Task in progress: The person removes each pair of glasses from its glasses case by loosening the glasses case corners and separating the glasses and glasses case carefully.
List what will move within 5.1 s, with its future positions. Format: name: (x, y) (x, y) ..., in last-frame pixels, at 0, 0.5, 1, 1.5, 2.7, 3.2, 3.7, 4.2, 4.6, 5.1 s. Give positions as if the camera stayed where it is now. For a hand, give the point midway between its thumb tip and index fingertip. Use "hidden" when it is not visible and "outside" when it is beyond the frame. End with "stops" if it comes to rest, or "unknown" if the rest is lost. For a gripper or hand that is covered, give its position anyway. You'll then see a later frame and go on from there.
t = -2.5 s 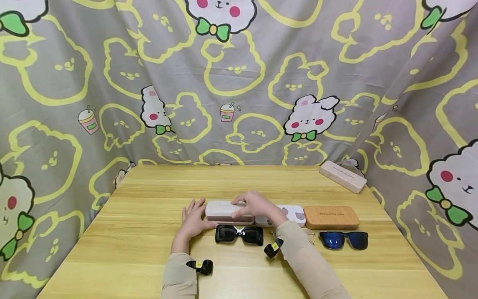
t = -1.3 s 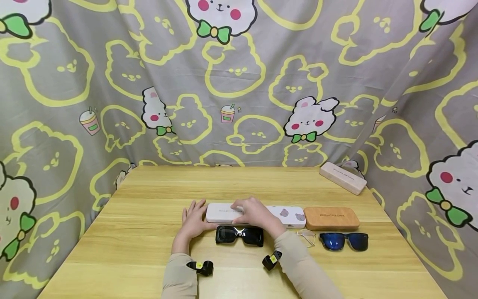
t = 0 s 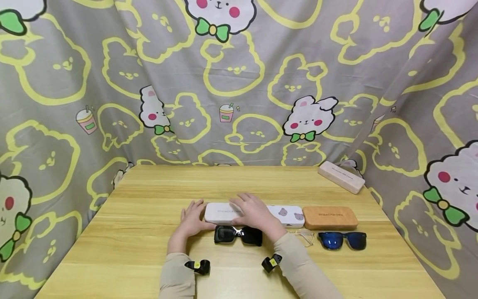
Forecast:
left hand: (212, 216) (209, 214) (208, 202) (220, 188) (268, 167) (282, 163) (298, 164) (309, 168) stops
right hand: (230, 212) (233, 208) (243, 200) (263, 192) (321, 173) (336, 171) (344, 172) (349, 177) (353, 180) (355, 184)

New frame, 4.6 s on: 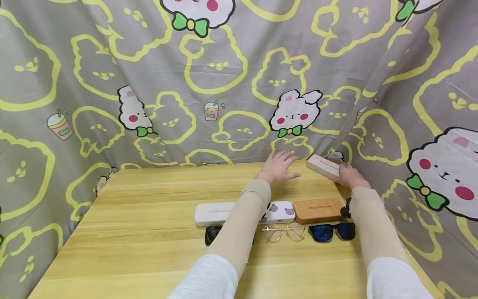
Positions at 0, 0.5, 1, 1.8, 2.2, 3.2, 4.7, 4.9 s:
pale pink glasses case: (327, 169) (327, 168) (324, 165) (316, 164) (309, 163) (293, 160) (238, 168) (230, 169)
left hand: (300, 166) (298, 165) (301, 164) (300, 160) (299, 160) (284, 159) (229, 168) (222, 170)
right hand: (340, 173) (342, 176) (338, 168) (333, 165) (325, 163) (309, 159) (255, 167) (248, 169)

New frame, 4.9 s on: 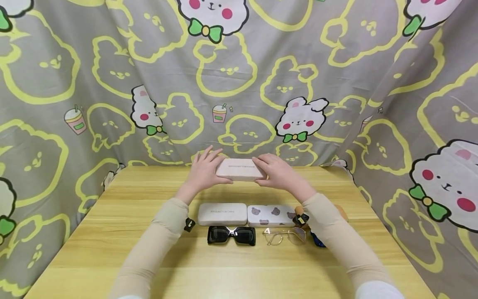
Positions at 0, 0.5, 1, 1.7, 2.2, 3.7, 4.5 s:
pale pink glasses case: (240, 169) (224, 172) (207, 179) (186, 192) (173, 202) (176, 213) (175, 213)
left hand: (229, 171) (212, 174) (196, 181) (174, 193) (160, 203) (160, 217) (159, 213)
right hand: (254, 170) (238, 174) (222, 181) (201, 194) (187, 203) (185, 216) (183, 216)

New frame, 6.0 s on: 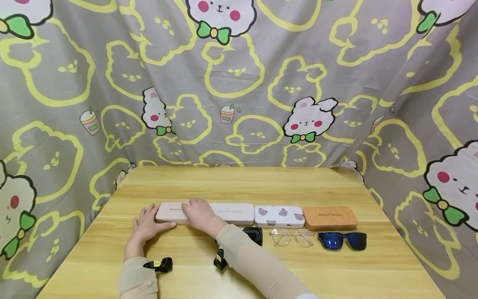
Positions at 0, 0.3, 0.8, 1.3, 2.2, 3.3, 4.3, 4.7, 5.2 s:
right hand: (183, 216) (183, 218) (185, 218) (183, 214) (180, 204) (180, 198) (178, 197) (174, 198) (175, 207)

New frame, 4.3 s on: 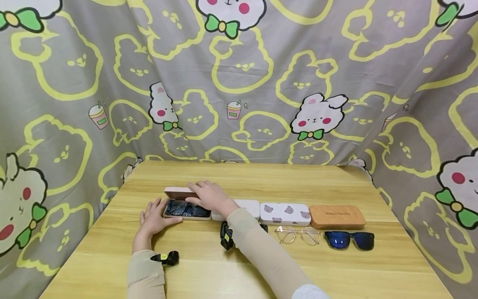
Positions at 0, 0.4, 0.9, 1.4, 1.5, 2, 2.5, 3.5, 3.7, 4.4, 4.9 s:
right hand: (185, 193) (181, 194) (182, 203) (186, 205) (186, 205) (188, 206) (186, 203) (186, 200) (186, 199) (185, 201) (185, 206)

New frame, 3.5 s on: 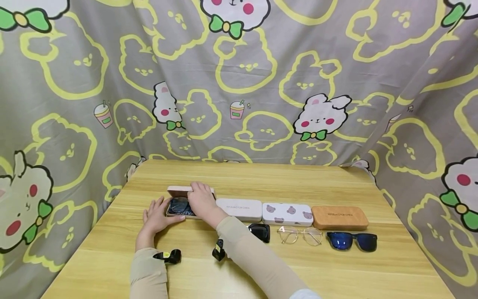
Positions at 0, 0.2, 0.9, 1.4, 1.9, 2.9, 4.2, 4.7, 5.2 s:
thin black-framed eyeglasses: (186, 205) (186, 205) (186, 206) (186, 211) (187, 217) (193, 227) (197, 228) stops
right hand: (189, 199) (189, 198) (188, 200) (188, 205) (191, 212) (196, 221) (198, 222) (197, 221) (199, 217)

